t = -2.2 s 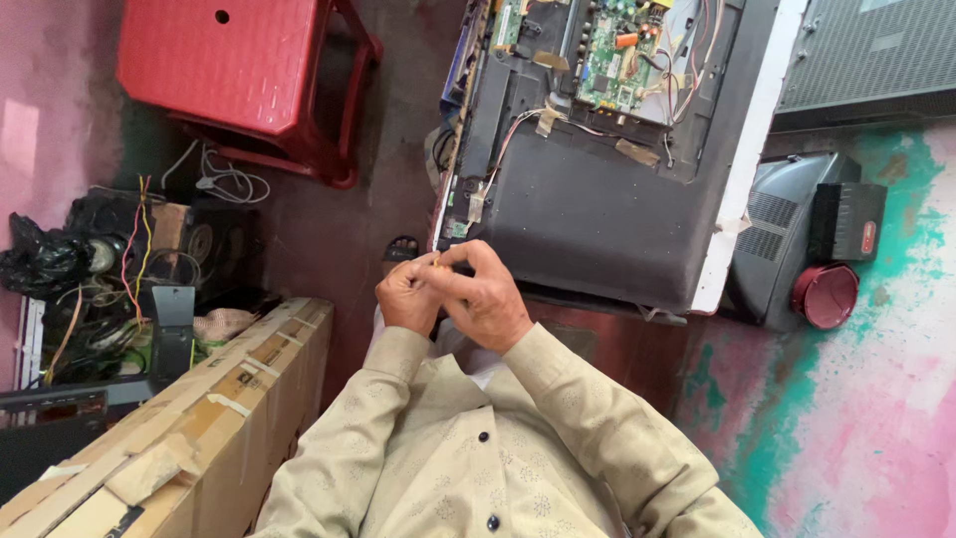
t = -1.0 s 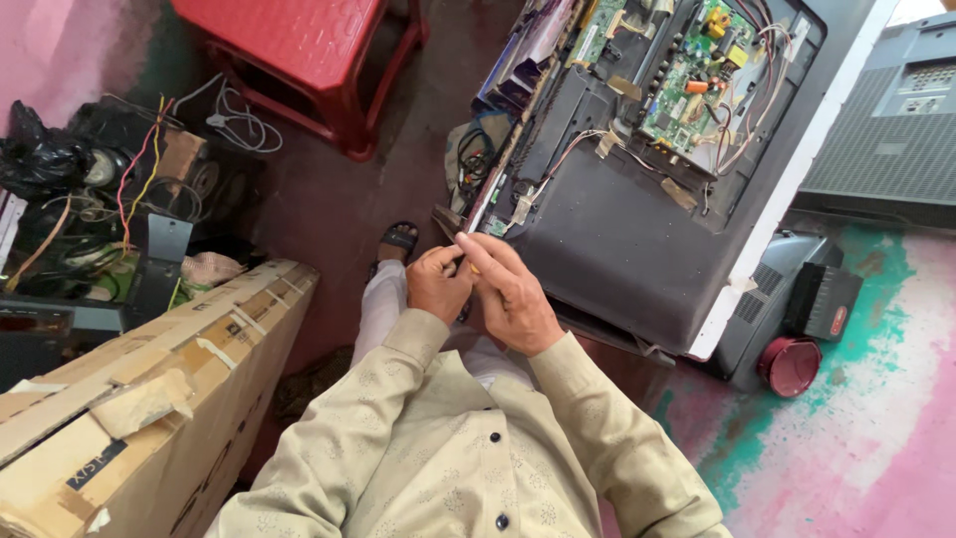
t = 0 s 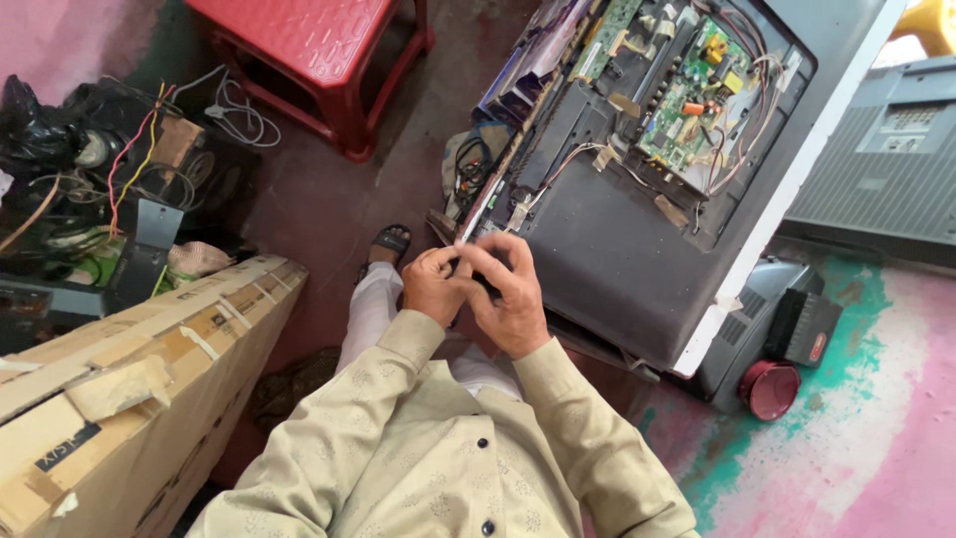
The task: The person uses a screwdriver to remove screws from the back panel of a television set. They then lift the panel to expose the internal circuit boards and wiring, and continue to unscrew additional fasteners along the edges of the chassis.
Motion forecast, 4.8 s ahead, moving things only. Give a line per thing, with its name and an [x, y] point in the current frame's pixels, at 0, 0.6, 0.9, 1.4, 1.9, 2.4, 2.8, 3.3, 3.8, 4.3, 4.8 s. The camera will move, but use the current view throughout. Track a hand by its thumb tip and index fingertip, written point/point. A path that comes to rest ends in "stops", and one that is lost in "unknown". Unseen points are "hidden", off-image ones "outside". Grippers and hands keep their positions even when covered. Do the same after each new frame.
yellow and red screwdriver: hidden [598, 251] [629, 269] [660, 317] [679, 394] [677, 355] [632, 218] [569, 120] [544, 138] [564, 147] [593, 129]
left hand: [472, 260]/[462, 249] [463, 243]/[457, 248] [434, 225]/[432, 246] [555, 253]/[571, 245] [595, 237]/[601, 236] [543, 186]/[561, 183] [461, 184]/[462, 177] [527, 182]/[517, 167] [502, 197]/[511, 179] [511, 190]/[516, 167] [513, 199]/[527, 168]
right hand: [474, 273]/[467, 248] [613, 257]/[636, 235] [663, 277]/[674, 259] [694, 330]/[704, 314] [705, 410]/[717, 400] [708, 373]/[713, 361] [639, 232]/[658, 212] [569, 126]/[581, 107] [543, 140]/[552, 120] [575, 139]/[582, 125] [598, 133]/[609, 116]

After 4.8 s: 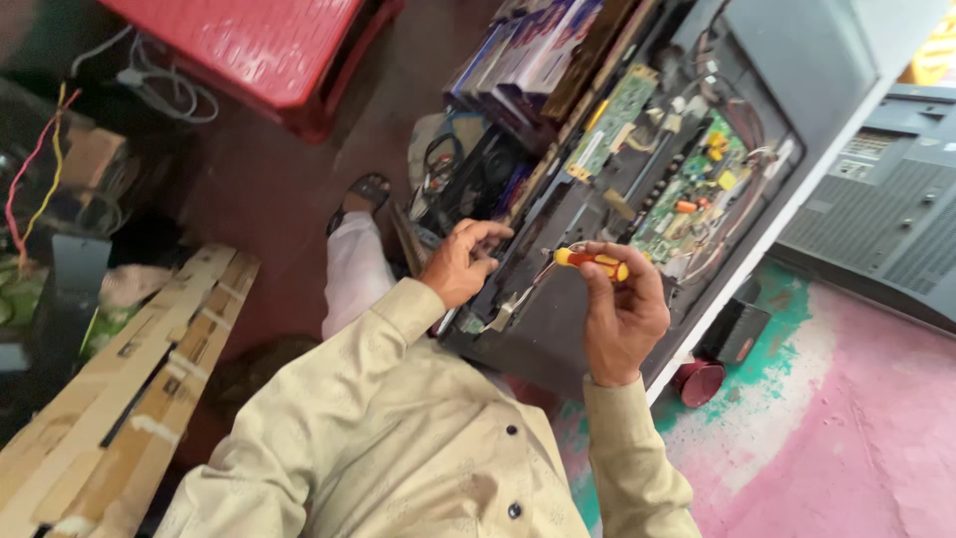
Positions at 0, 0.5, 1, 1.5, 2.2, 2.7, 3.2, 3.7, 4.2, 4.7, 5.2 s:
yellow and red screwdriver: [587, 260] [524, 256] [521, 258] [505, 268] hidden hidden hidden hidden hidden [500, 272] hidden
left hand: [492, 265]/[508, 236] [491, 265]/[507, 246] [493, 263]/[507, 250] [491, 262]/[504, 251] [496, 256]/[502, 249] [483, 250]/[484, 244] [473, 252]/[477, 247] [477, 255]/[479, 248] [472, 253]/[475, 248] [475, 260]/[475, 253] [478, 257]/[478, 246]
right hand: [591, 267]/[604, 248] [521, 255]/[527, 234] [514, 262]/[522, 243] [513, 279]/[511, 262] [522, 289]/[506, 263] [517, 291]/[496, 255] [508, 296]/[486, 256] [508, 290]/[501, 248] [509, 292]/[492, 254] [484, 282]/[506, 252] [498, 283]/[501, 249]

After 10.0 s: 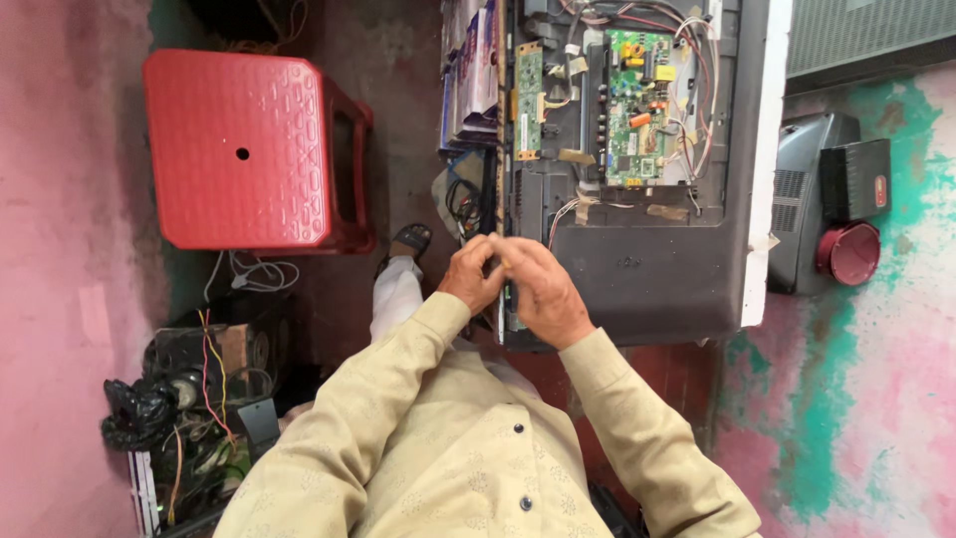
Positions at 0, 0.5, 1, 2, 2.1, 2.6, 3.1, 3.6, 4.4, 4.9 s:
yellow and red screwdriver: hidden [513, 255] [591, 260] [559, 265] [558, 267] [519, 258] [510, 253] [513, 253] [513, 259] [513, 262]
right hand: [515, 272]/[494, 239] [529, 262]/[513, 232] [597, 266]/[610, 244] [565, 269]/[572, 248] [562, 272]/[571, 250] [530, 260]/[519, 240] [519, 255]/[505, 235] [515, 257]/[512, 239] [512, 285]/[500, 255] [511, 283]/[498, 256]

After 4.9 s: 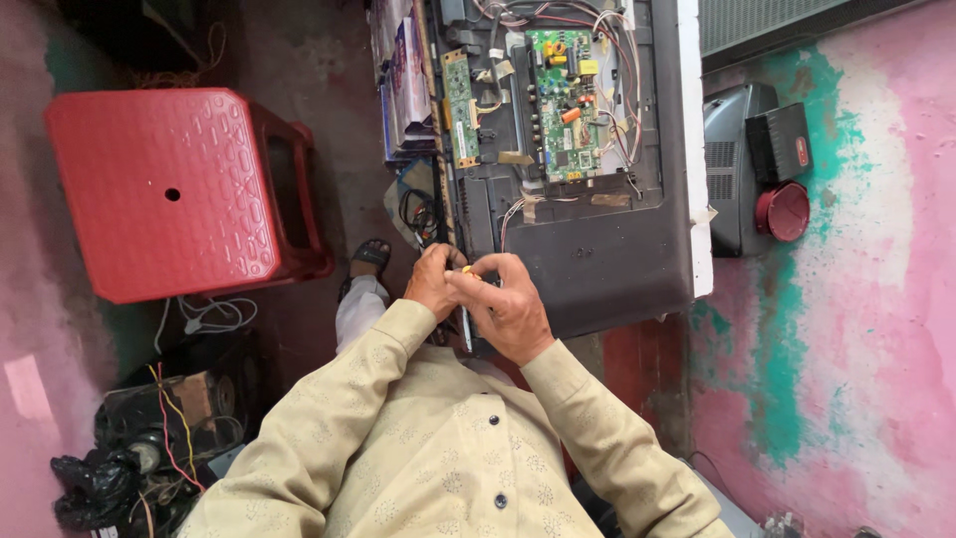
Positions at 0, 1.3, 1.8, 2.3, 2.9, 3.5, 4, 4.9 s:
yellow and red screwdriver: [468, 272] [512, 267] [524, 286] [518, 291] [503, 296] [524, 280] [500, 269] [482, 264]
left hand: [472, 277]/[459, 265] [450, 268]/[449, 261] [443, 272]/[447, 256] [445, 275]/[447, 257] [449, 272]/[451, 259] [463, 271]/[463, 264] stops
right hand: [469, 292]/[451, 268] [521, 277]/[516, 253] [527, 294]/[529, 269] [520, 297]/[524, 274] [507, 302]/[512, 277] [527, 286]/[534, 260] [505, 276]/[507, 252] [492, 268]/[482, 248]

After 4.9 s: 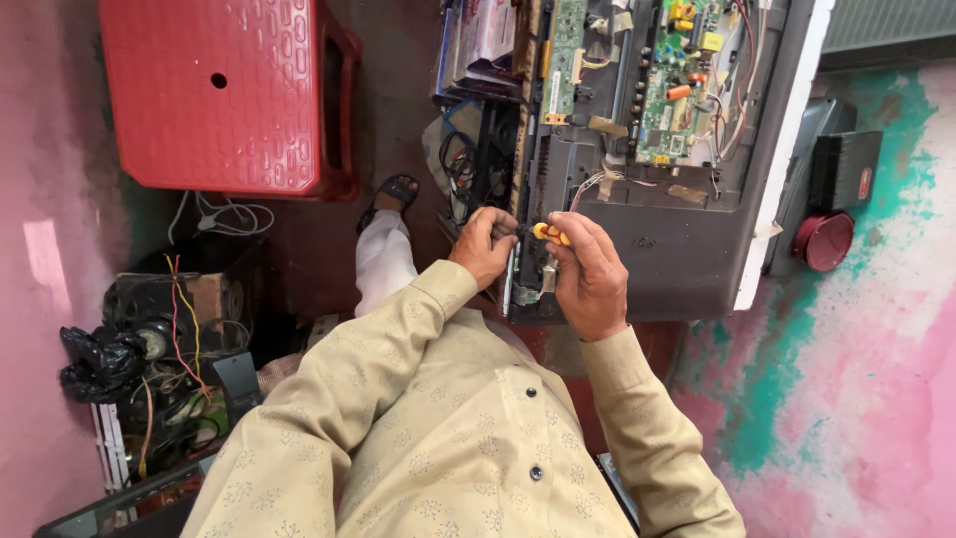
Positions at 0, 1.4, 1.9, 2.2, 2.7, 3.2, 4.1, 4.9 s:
yellow and red screwdriver: [550, 233] [533, 224] [530, 227] [530, 231] [528, 235] [540, 233] [585, 242] [693, 356]
left hand: [515, 234]/[514, 222] [520, 234]/[524, 223] [521, 233]/[525, 222] [516, 231]/[523, 222] [528, 231]/[522, 222] [529, 239]/[519, 223] [539, 235]/[538, 227] [570, 210]/[575, 202]
right hand: [557, 240]/[556, 217] [544, 230]/[532, 204] [547, 233]/[529, 212] [533, 243]/[525, 225] [546, 251]/[528, 218] [565, 246]/[545, 216] [592, 246]/[600, 220] [704, 367]/[725, 357]

